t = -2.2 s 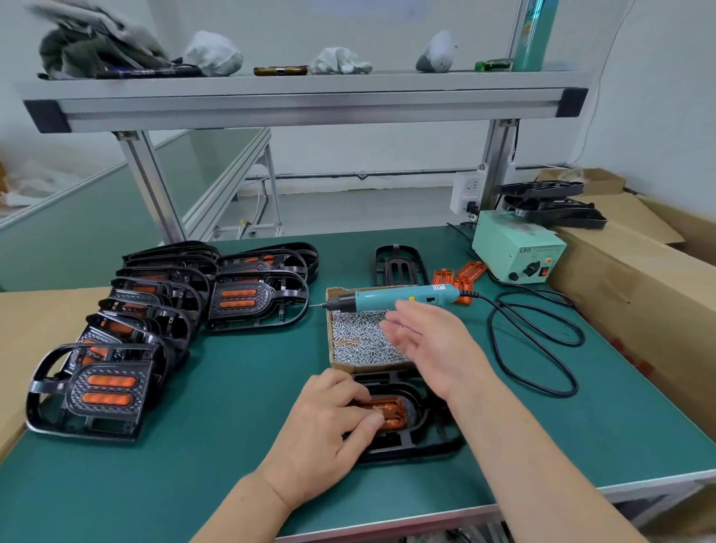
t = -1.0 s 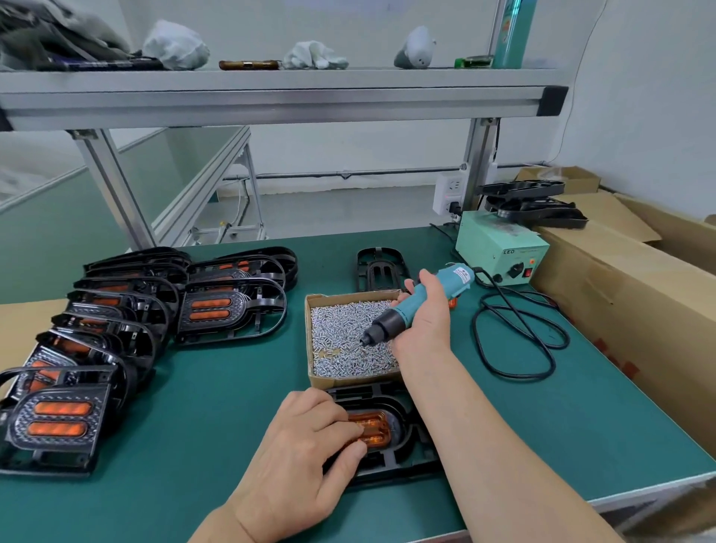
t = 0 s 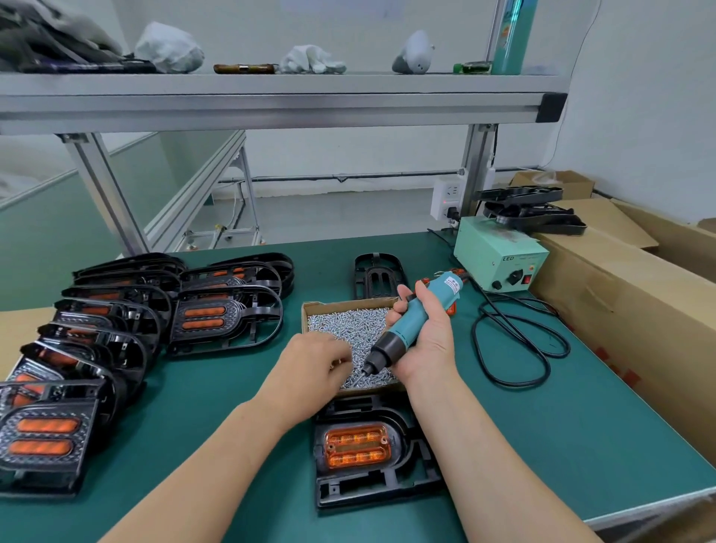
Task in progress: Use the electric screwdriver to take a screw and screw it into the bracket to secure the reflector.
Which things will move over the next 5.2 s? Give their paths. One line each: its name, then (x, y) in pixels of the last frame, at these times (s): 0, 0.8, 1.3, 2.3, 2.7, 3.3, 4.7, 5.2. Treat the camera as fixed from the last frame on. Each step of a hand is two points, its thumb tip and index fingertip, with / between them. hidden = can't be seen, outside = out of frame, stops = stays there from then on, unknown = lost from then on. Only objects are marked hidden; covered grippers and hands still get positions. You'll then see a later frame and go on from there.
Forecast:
teal electric screwdriver: (415, 320) (423, 317) (441, 339) (439, 345) (435, 344) (447, 323) (460, 305) (459, 304)
small silver screw: hidden (314, 384) (339, 422) (331, 427) (331, 423) (334, 422) (355, 431) hidden
left hand: (348, 359)/(346, 368) (308, 397)/(321, 386) (331, 425)/(330, 418) (329, 436)/(325, 435) (327, 431)/(325, 431) (336, 433)/(327, 425) (346, 447)/(339, 413) (393, 475)/(377, 441)
right hand: (408, 282)/(397, 287) (412, 274)/(406, 287) (427, 295)/(429, 309) (421, 307)/(425, 316) (418, 307)/(422, 317) (420, 288)/(430, 300) (421, 279)/(434, 298) (411, 294)/(426, 313)

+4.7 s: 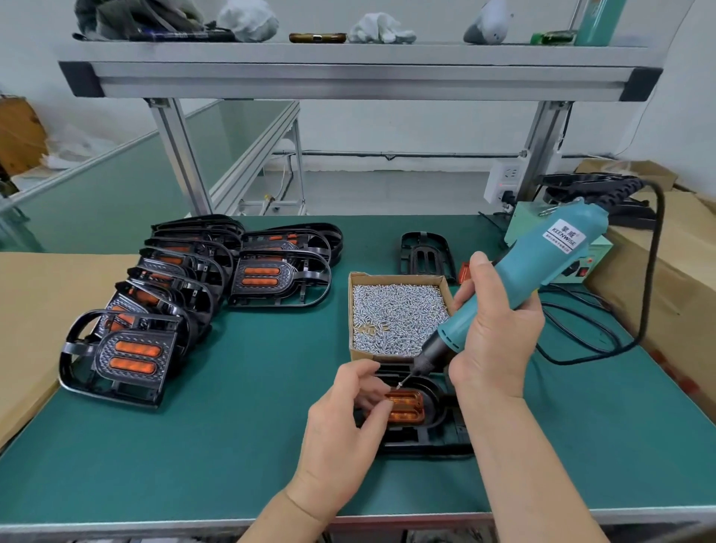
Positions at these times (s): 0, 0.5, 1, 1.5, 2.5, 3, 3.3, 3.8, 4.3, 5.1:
teal electric screwdriver: (512, 283) (512, 282) (501, 293) (497, 292) (474, 295) (469, 300) (519, 278) (528, 286) (507, 295) (522, 277)
left hand: (385, 404)/(381, 372) (427, 433)/(414, 403) (430, 433)/(417, 399) (431, 431)/(423, 404) (429, 435)/(409, 403) (430, 438)/(409, 407) (429, 434)/(408, 407) (382, 322)/(389, 320) (388, 328)/(393, 335) (382, 362)/(381, 349)
right hand: (476, 254)/(487, 275) (464, 268)/(477, 288) (454, 279)/(464, 301) (448, 280)/(460, 301) (431, 287)/(440, 313) (420, 293)/(431, 314) (465, 265)/(472, 273) (492, 259)/(502, 276) (471, 265)/(485, 282) (489, 241)/(496, 263)

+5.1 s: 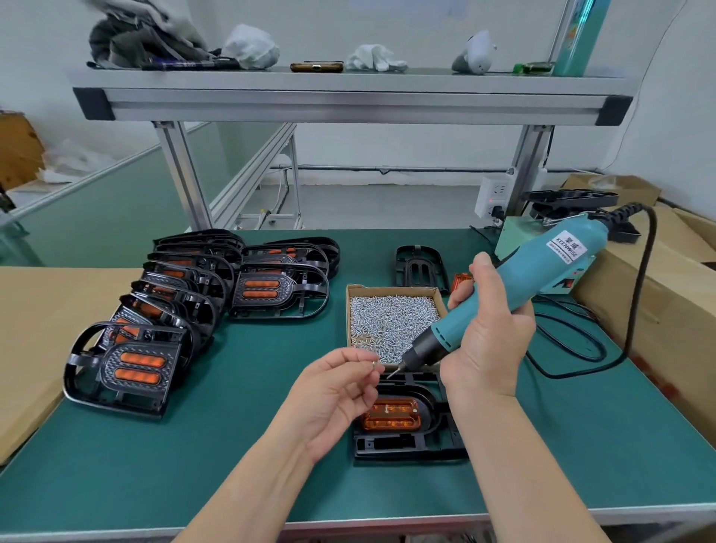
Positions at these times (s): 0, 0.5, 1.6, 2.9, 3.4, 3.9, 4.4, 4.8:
teal electric screwdriver: (507, 289) (514, 291) (461, 319) (469, 311) (464, 310) (479, 307) (483, 305) (477, 302)
small silver screw: (378, 364) (383, 374) (369, 394) hidden hidden hidden hidden hidden
left hand: (378, 371)/(377, 358) (374, 370)/(379, 369) (361, 391)/(372, 391) (377, 408)/(365, 408) (377, 418)/(366, 420) (378, 405)/(374, 408) (372, 412)/(374, 409) (374, 405)/(377, 406)
right hand: (476, 255)/(483, 276) (484, 258)/(492, 277) (428, 295)/(438, 313) (435, 284)/(445, 303) (419, 292)/(426, 312) (438, 283)/(446, 297) (445, 283)/(454, 305) (434, 279)/(447, 291)

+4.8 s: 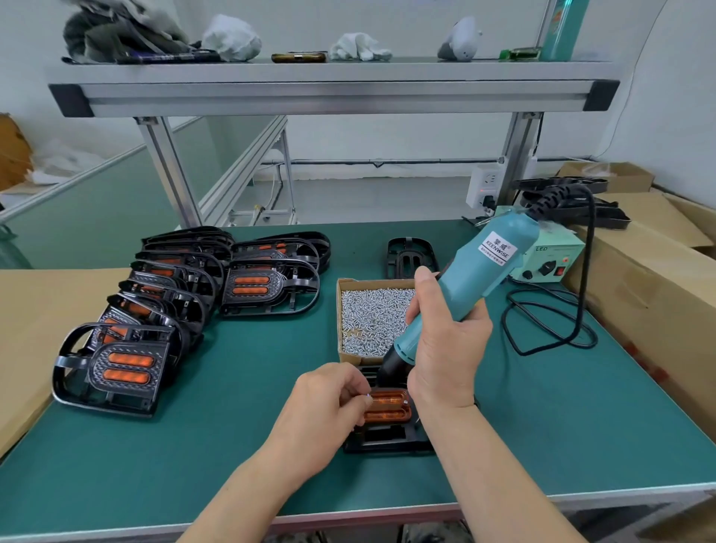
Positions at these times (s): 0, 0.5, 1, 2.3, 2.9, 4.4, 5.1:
teal electric screwdriver: (461, 291) (425, 284) (408, 292) (381, 298) (428, 277) (388, 287) (388, 287)
black bracket with orange reflector: (402, 411) (396, 410) (392, 411) (390, 416) (396, 409) (397, 368) (325, 286)
left hand: (364, 397)/(366, 398) (373, 445)/(348, 357) (373, 444)/(346, 359) (376, 445)/(351, 362) (376, 444)/(350, 360) (364, 372)/(356, 366) (263, 339)/(268, 339)
right hand: (418, 269)/(432, 281) (389, 267)/(404, 280) (374, 281)/(386, 292) (344, 295)/(357, 313) (443, 251)/(429, 263) (416, 298)/(411, 305) (370, 257)/(366, 257)

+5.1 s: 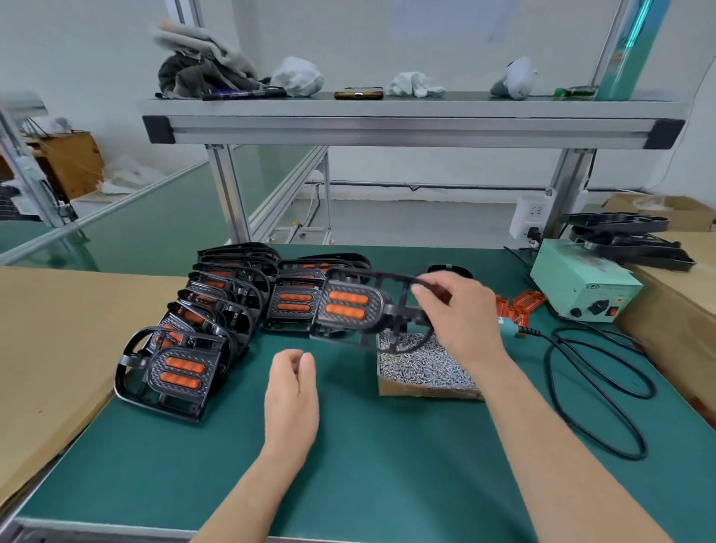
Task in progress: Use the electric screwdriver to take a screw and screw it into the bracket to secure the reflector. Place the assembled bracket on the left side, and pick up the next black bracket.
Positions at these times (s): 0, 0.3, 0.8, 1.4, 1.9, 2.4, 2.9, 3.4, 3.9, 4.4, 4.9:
black bracket with orange reflector: (371, 310) (331, 298) (310, 300) (304, 314) stops
black plastic bracket: (450, 271) (450, 271) (450, 271) (450, 271) (450, 271) (450, 271) (446, 283) (447, 279) (432, 261) (409, 306) (430, 359)
left hand: (306, 356)/(310, 357) (304, 358)/(300, 343) (309, 360)/(308, 348) (311, 359)/(315, 350) (312, 359)/(321, 353) (344, 368)/(326, 336) (343, 368)/(335, 336) (339, 367)/(332, 338) (341, 366)/(332, 346) (367, 337)/(381, 349) (373, 388)/(385, 378)
right hand: (416, 284)/(410, 283) (367, 268)/(368, 268) (348, 281)/(345, 284) (345, 310)/(340, 305) (342, 314)/(343, 299) (353, 281)/(361, 295) (464, 290)/(480, 288) (476, 285)/(479, 288) (466, 287)/(460, 271) (444, 345)/(438, 322) (502, 337)/(467, 353)

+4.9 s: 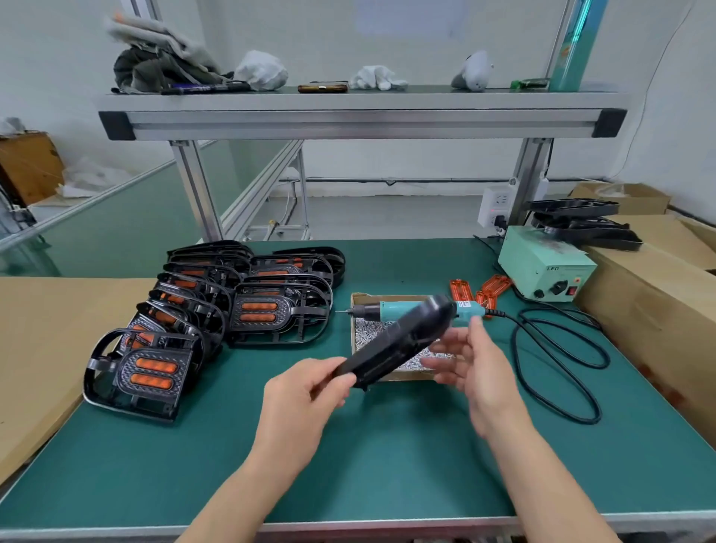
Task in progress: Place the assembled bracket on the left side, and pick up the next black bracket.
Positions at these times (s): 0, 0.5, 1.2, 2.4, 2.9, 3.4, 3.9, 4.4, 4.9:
black plastic bracket: (397, 341) (421, 404) (420, 419) (414, 422) stops
orange reflector: (460, 291) (460, 291) (460, 291) (459, 293) (454, 290) (431, 263) (398, 316) (382, 355) (387, 378)
left hand: (347, 375)/(358, 365) (372, 443)/(370, 412) (368, 389)/(375, 391) (357, 372)/(351, 390) (357, 372)/(352, 392) (357, 375)/(353, 394) (359, 378)/(367, 386) (369, 371)/(369, 346) (364, 374)/(379, 364)
right hand: (470, 320)/(438, 337) (446, 378)/(433, 367) (446, 381)/(454, 365) (458, 288)/(465, 296) (468, 283)/(461, 290) (442, 273)/(435, 268) (411, 330)/(404, 325) (388, 370)/(385, 366) (408, 375)/(411, 356)

